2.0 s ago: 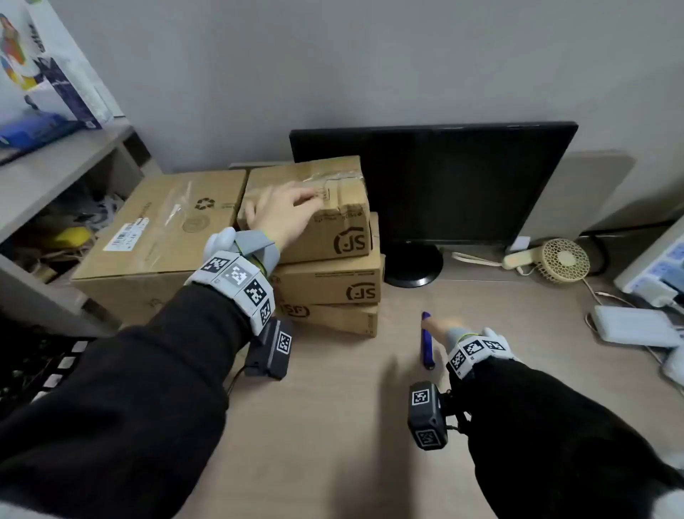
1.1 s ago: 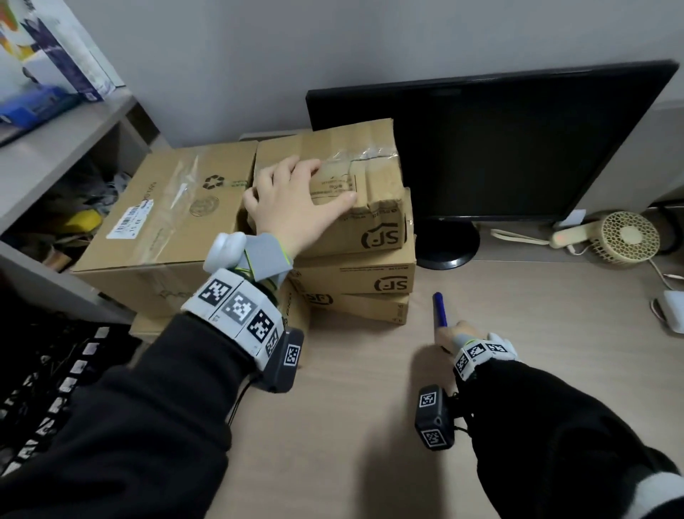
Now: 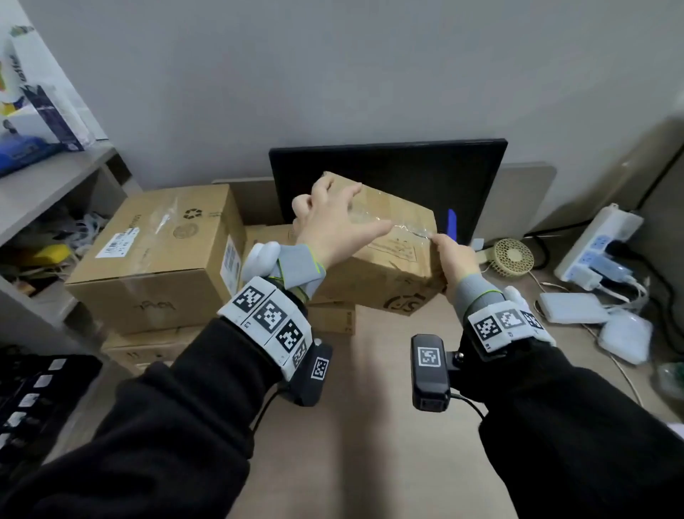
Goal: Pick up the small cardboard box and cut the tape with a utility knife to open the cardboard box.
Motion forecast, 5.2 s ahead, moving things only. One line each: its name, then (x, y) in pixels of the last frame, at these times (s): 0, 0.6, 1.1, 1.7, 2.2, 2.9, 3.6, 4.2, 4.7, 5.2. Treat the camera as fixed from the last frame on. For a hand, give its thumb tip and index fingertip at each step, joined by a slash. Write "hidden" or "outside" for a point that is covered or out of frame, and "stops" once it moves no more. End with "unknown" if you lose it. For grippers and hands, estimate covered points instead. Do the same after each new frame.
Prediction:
small SF cardboard box: (374, 248) (406, 363) (354, 362) (359, 361) (359, 365) (353, 370) (353, 371) (354, 374) (355, 374) (357, 382)
blue utility knife: (452, 233) (464, 342) (413, 339) (435, 326) (427, 334) (420, 335) (417, 347) (418, 355) (423, 369) (421, 360)
left hand: (389, 220)/(361, 185) (410, 359)/(389, 320) (339, 343)/(327, 325) (406, 342)/(391, 314) (392, 332)/(374, 321) (381, 331)/(362, 324) (379, 329)/(361, 323) (378, 329)/(360, 324) (377, 326)/(360, 322) (391, 337)/(365, 334)
right hand: (427, 236)/(430, 250) (443, 345)/(445, 364) (397, 342)/(403, 360) (441, 339)/(430, 337) (430, 355)/(436, 348) (428, 338)/(425, 354) (429, 349)/(426, 354) (428, 356)/(417, 365) (435, 369)/(427, 378) (421, 348)/(417, 374)

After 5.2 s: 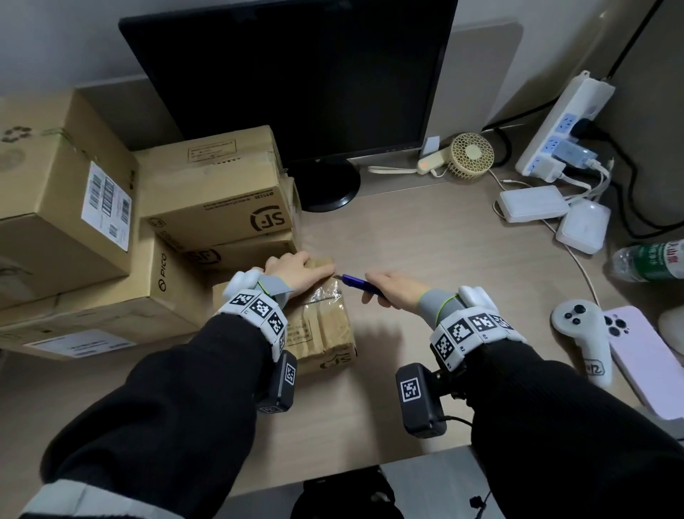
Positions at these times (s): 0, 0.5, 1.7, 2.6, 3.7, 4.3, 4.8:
small SF cardboard box: (301, 319) (304, 319) (305, 319) (304, 318) (305, 320) (305, 324) (311, 340)
blue utility knife: (367, 286) (361, 282) (370, 302) (377, 317) (381, 335) (396, 317) (359, 289)
left hand: (334, 265)/(308, 265) (336, 259)/(309, 263) (337, 259)/(310, 260) (337, 271)/(314, 262) (336, 273)/(312, 268) (341, 278)/(315, 267) (276, 287)/(265, 268)
right hand: (367, 272)/(364, 301) (366, 274)/(374, 296) (366, 292)/(380, 317) (354, 290)/(351, 294) (357, 310)/(350, 316) (372, 306)/(370, 314) (339, 270)/(338, 281)

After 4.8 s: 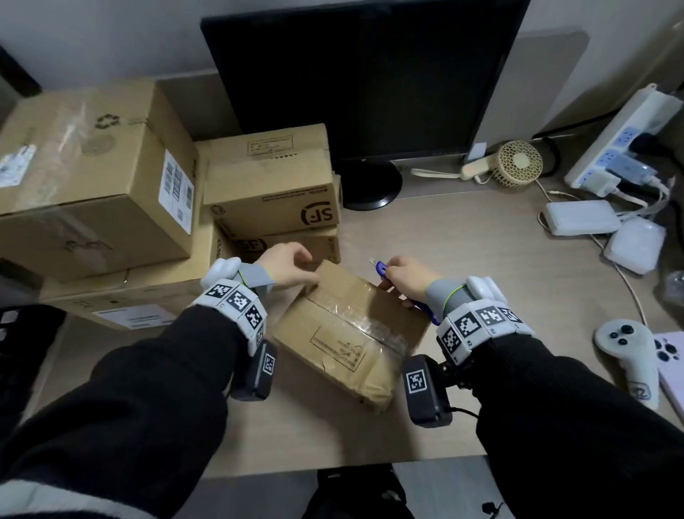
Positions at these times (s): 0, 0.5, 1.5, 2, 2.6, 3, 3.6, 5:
small SF cardboard box: (351, 334) (333, 348) (329, 312) (329, 312) (327, 312) (326, 312) (309, 314) (340, 321)
blue utility knife: (401, 289) (402, 321) (398, 316) (396, 310) (398, 314) (393, 330) (367, 268) (309, 312)
left hand: (320, 279)/(310, 260) (339, 285)/(322, 283) (366, 271)/(341, 256) (350, 260)/(340, 262) (349, 259)/(339, 262) (344, 260)/(341, 260) (300, 295)/(308, 266) (313, 286)/(315, 276)
right hand: (383, 269)/(380, 279) (390, 295)/(390, 303) (377, 292)/(373, 297) (377, 283)/(373, 290) (370, 295)/(370, 303) (375, 326)/(370, 336) (369, 271)/(364, 273) (314, 303)/(320, 306)

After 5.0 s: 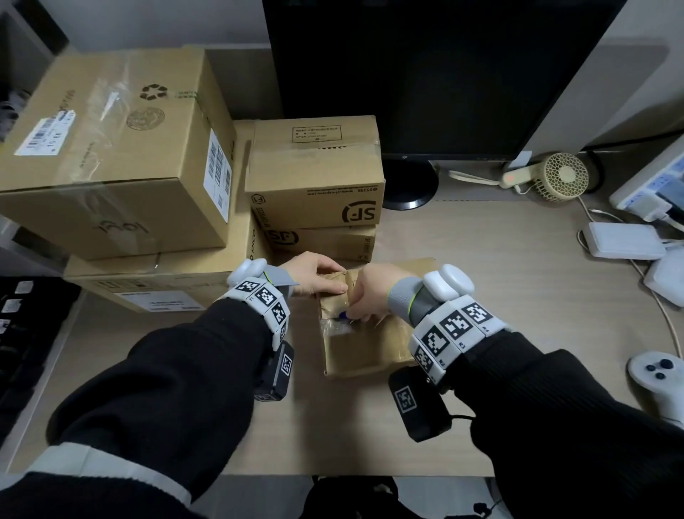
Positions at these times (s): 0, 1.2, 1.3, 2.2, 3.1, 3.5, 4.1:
small SF cardboard box: (372, 326) (384, 318) (385, 317) (394, 325) (371, 309) (384, 312) (382, 317)
blue utility knife: (344, 316) (491, 294) (493, 286) (459, 275) (434, 241) (477, 272) (455, 279)
left hand: (347, 287)/(350, 277) (346, 286)/(349, 276) (346, 287)/(352, 270) (385, 250)/(374, 259) (331, 254)/(327, 244) (325, 252)/(317, 221) (363, 291)/(362, 293)
right hand: (352, 307)/(355, 310) (495, 292)/(502, 300) (498, 285)/(506, 298) (448, 293)/(447, 283) (429, 271)/(437, 255) (459, 287)/(458, 283) (454, 285)/(454, 278)

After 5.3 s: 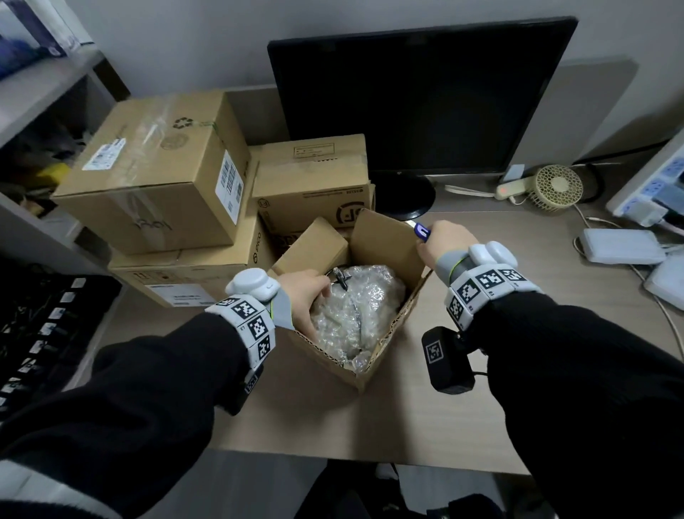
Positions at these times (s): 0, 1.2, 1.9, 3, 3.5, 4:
small SF cardboard box: (355, 300) (366, 305) (369, 304) (360, 315) stops
blue utility knife: (421, 231) (429, 253) (430, 251) (400, 234) (290, 175) (113, 209)
bubble wrap bundle with black cable: (356, 310) (375, 285) (376, 280) (301, 170) (178, 120) outside
left hand: (319, 339)/(327, 296) (357, 306)/(356, 275) (360, 304)/(349, 288) (305, 158)/(284, 127) (160, 102)/(110, 66) outside
right hand: (428, 244)/(431, 250) (428, 268)/(427, 247) (434, 269)/(429, 255) (344, 141)/(351, 172) (232, 125)/(228, 119) outside/(67, 171)

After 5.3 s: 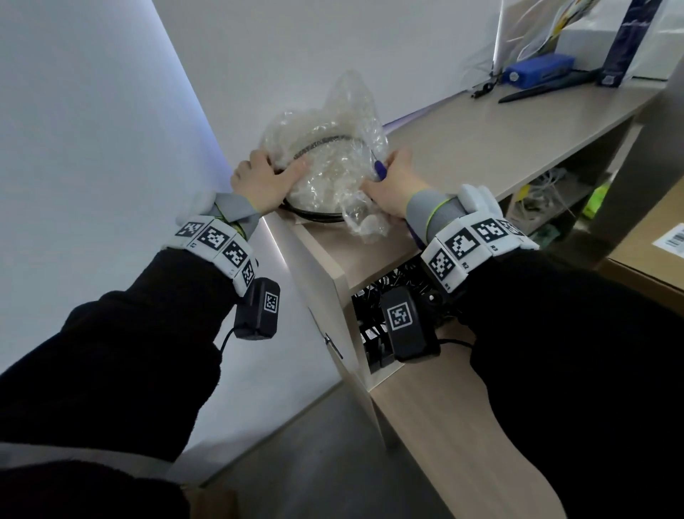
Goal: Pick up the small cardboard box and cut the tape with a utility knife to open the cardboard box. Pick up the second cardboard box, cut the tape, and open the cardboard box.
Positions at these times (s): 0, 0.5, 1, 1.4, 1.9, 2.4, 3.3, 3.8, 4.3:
blue utility knife: (383, 172) (477, 176) outside hidden outside hidden outside outside outside
left hand: (305, 160)/(270, 165) (337, 79)/(305, 70) outside outside outside outside outside outside outside
right hand: (365, 180)/(384, 167) (433, 169)/(452, 174) outside outside outside unknown

